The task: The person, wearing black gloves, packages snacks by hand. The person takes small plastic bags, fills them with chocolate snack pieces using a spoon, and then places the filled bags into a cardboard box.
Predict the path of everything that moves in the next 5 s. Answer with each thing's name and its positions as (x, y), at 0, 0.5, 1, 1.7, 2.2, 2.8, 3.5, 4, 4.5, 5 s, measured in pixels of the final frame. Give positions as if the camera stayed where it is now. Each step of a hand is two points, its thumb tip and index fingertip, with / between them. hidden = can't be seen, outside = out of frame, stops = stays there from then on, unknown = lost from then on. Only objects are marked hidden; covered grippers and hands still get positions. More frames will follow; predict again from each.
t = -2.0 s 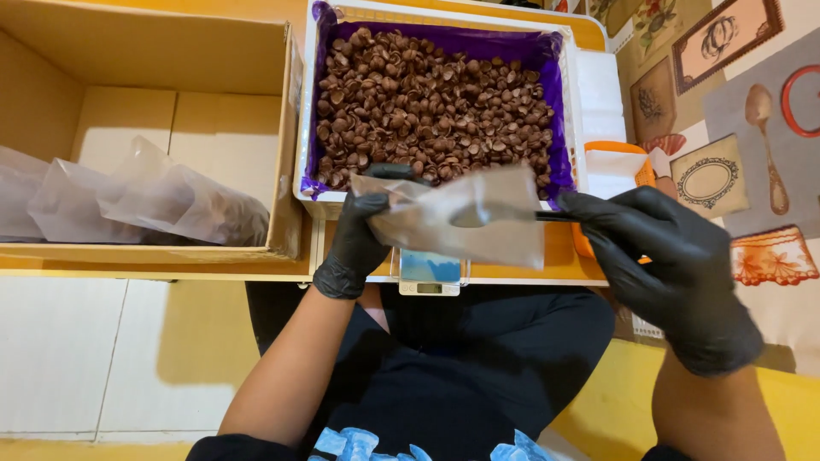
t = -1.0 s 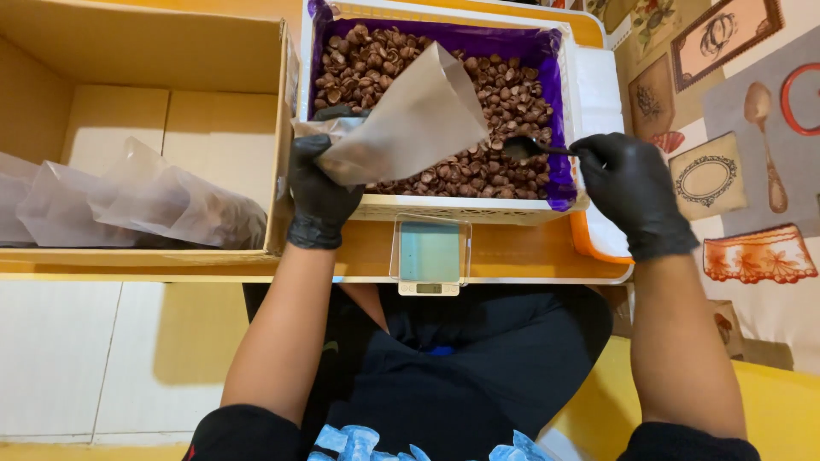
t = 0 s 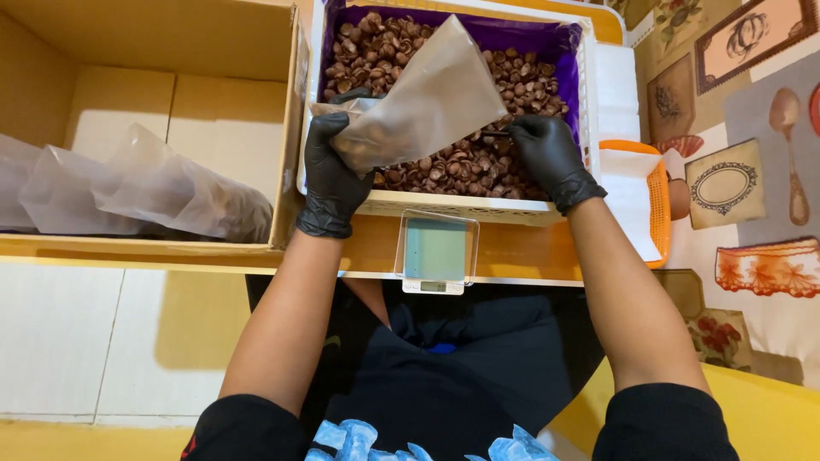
translucent plastic bag: (418, 102) (417, 104) (416, 102) (413, 97) (425, 104) (440, 122) (483, 152) (482, 155) (475, 197) (442, 120)
black spoon: (495, 133) (495, 133) (486, 123) (562, 67) (500, 80) (497, 107) (516, 140) (538, 150) (546, 127) (553, 104)
left hand: (346, 119)/(354, 108) (345, 115)/(349, 108) (349, 106)/(351, 99) (342, 111)/(358, 98) (348, 112)/(357, 127) (367, 114)/(392, 121) (489, 195)/(438, 110) (456, 184)/(437, 136) (476, 212)/(448, 155) (425, 149)/(399, 122)
right hand: (512, 126)/(506, 121) (514, 125)/(508, 119) (492, 119)/(487, 115) (619, 72)/(604, 62) (543, 72)/(524, 69) (510, 103)/(502, 73) (528, 143)/(546, 143) (615, 146)/(572, 120) (534, 204)/(544, 230) (624, 124)/(604, 103)

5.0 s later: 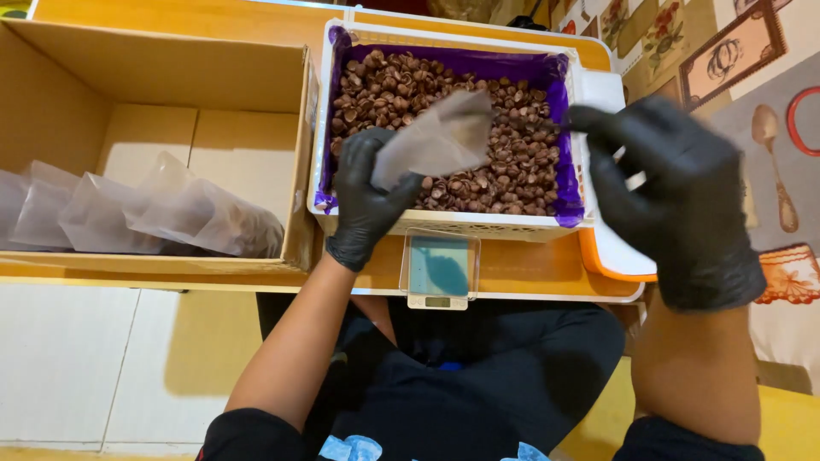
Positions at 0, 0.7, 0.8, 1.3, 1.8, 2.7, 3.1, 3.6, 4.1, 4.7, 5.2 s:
translucent plastic bag: (434, 141) (395, 103) (395, 103) (400, 105) (399, 105) (401, 104) stops
black spoon: (528, 123) (502, 172) (500, 173) (502, 179) (500, 180) (490, 174) (484, 172) (488, 171) (487, 170) (477, 165) (530, 106)
left hand: (419, 167)/(396, 144) (412, 151)/(381, 126) (410, 151)/(383, 126) (413, 154)/(386, 126) (413, 153)/(390, 127) (414, 153)/(393, 129) (415, 152)/(394, 131) (415, 150)/(397, 133) (415, 154)/(393, 134) (411, 154)/(393, 133) (411, 158)/(391, 125)
right hand: (591, 138)/(571, 120) (507, 174)/(502, 170) (508, 172)/(501, 173) (514, 175)/(509, 173) (511, 179)/(505, 176) (494, 177)/(486, 170) (494, 172)/(485, 167) (498, 169)/(490, 166) (494, 168)/(487, 161) (490, 161)/(482, 155) (569, 102)/(554, 99)

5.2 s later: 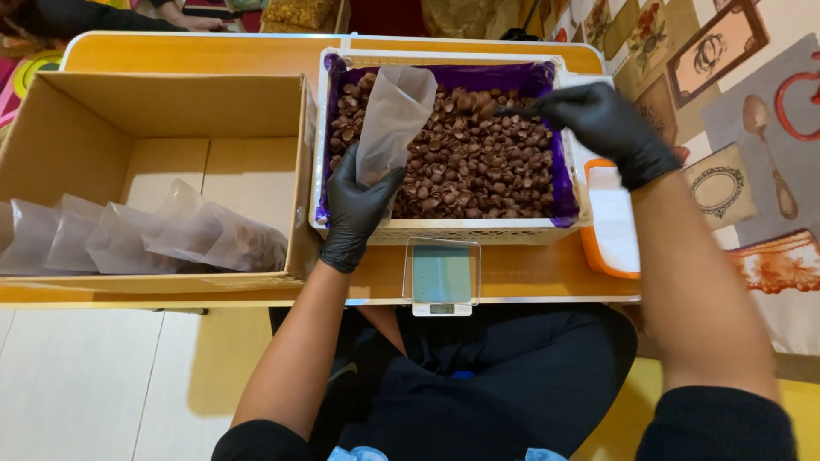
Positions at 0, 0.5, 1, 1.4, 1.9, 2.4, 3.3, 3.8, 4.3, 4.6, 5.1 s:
translucent plastic bag: (392, 122) (406, 133) (379, 119) (379, 118) (381, 121) (382, 120) (384, 121) (404, 130) (410, 134) stops
black spoon: (512, 111) (465, 76) (487, 166) (476, 178) (466, 183) (466, 180) (469, 154) (513, 81) (453, 109) (446, 130) (439, 125)
left hand: (400, 168)/(380, 139) (409, 176)/(392, 148) (405, 167)/(373, 136) (402, 165)/(373, 136) (402, 164)/(375, 135) (405, 165)/(376, 135) (401, 166)/(375, 134) (407, 174)/(394, 145) (411, 182)/(402, 153) (412, 184)/(403, 153) (428, 199)/(400, 155)
right hand: (548, 105)/(535, 104) (510, 73)/(496, 61) (505, 155)/(499, 149) (498, 173)/(490, 169) (485, 182)/(472, 175) (482, 180)/(473, 173) (489, 159)/(482, 151) (567, 78)/(547, 76) (484, 109)/(470, 96) (478, 160)/(452, 120) (456, 127)/(444, 112)

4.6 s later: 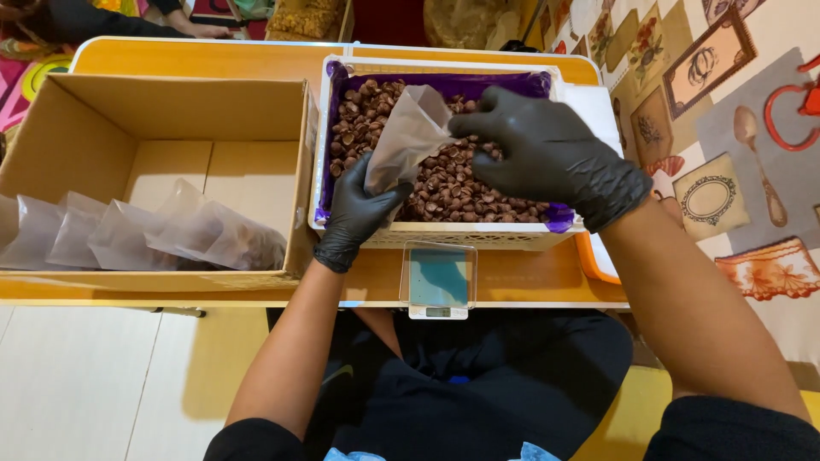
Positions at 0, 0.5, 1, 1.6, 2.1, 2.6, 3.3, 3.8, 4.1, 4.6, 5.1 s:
translucent plastic bag: (406, 137) (407, 139) (402, 136) (354, 112) (359, 116) (363, 120) (391, 121) (421, 137) (346, 110) (342, 114) (350, 111)
black spoon: (442, 132) (435, 126) (433, 120) (521, 158) (480, 187) (471, 184) (483, 154) (464, 95) (499, 54) (474, 142) (455, 135)
left hand: (409, 185)/(401, 155) (424, 199)/(398, 156) (414, 195)/(388, 149) (394, 172)/(347, 127) (400, 175)/(346, 125) (402, 176)/(359, 128) (410, 186)/(385, 148) (410, 193)/(397, 160) (394, 172)/(366, 135) (396, 178)/(349, 134) (395, 170)/(360, 135)
right hand: (472, 161)/(448, 123) (450, 128)/(439, 113) (452, 125)/(440, 103) (537, 145)/(540, 152) (490, 182)/(485, 177) (485, 183)/(481, 176) (505, 151)/(500, 145) (501, 93)/(500, 79) (538, 66)/(535, 56) (493, 141)/(490, 139) (465, 126)/(463, 127)

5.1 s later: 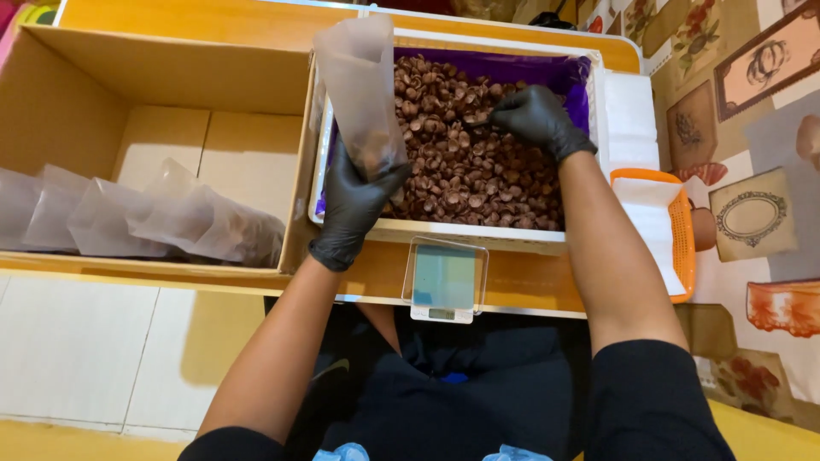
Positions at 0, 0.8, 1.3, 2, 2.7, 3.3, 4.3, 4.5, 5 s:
translucent plastic bag: (364, 93) (372, 95) (414, 100) (438, 102) (383, 97) (384, 94) (437, 100) (427, 99) (356, 114)
black spoon: (479, 124) (469, 125) (481, 86) (497, 74) (500, 97) (467, 116) (487, 71) (497, 42) (503, 45)
left hand: (411, 167)/(373, 122) (415, 163)/(382, 120) (433, 173)/(406, 125) (444, 169)/(427, 142) (412, 160)/(376, 111) (412, 161)/(382, 116) (440, 166)/(430, 137) (436, 168)/(419, 137) (412, 167)/(365, 128)
right hand: (491, 115)/(489, 115) (481, 119)/(478, 118) (502, 88)/(499, 82) (514, 80)/(516, 61) (527, 97)/(516, 92) (480, 115)/(471, 108) (515, 80)/(513, 65) (534, 64)/(531, 49) (533, 63)/(530, 49)

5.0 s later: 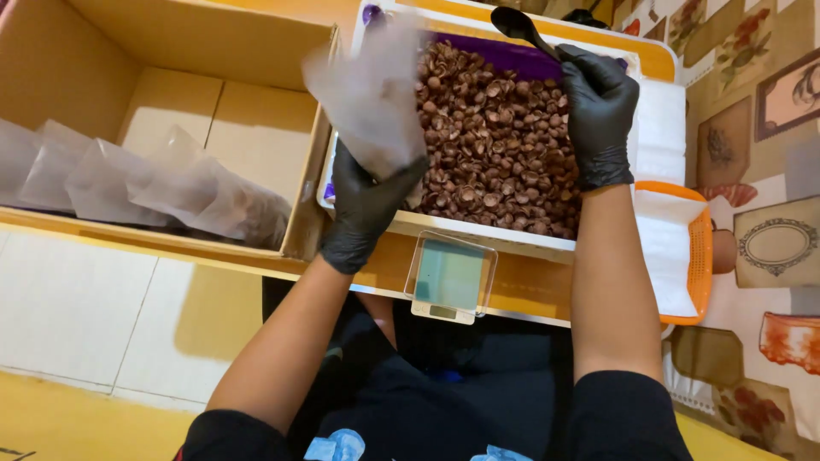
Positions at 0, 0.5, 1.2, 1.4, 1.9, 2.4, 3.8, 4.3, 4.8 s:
translucent plastic bag: (372, 100) (450, 146) (449, 224) (453, 228) (451, 239) (454, 247) (470, 151) (415, 232) (433, 239)
black spoon: (536, 40) (530, 54) (462, 210) (466, 222) (491, 254) (486, 262) (396, 250) (535, 316) (488, 261)
left hand: (425, 163)/(380, 116) (445, 191)/(410, 133) (448, 215)/(426, 164) (451, 225)/(430, 167) (454, 235)/(435, 186) (454, 237)/(427, 190) (391, 162)/(431, 147) (346, 172)/(412, 140) (359, 186)/(423, 149)
right hand: (565, 62)/(564, 47) (565, 67)/(562, 54) (531, 249)/(482, 211) (547, 275)/(480, 215) (532, 258)/(496, 259) (566, 303)/(517, 270) (467, 221)/(467, 215) (595, 311)/(576, 262) (582, 289)/(533, 267)

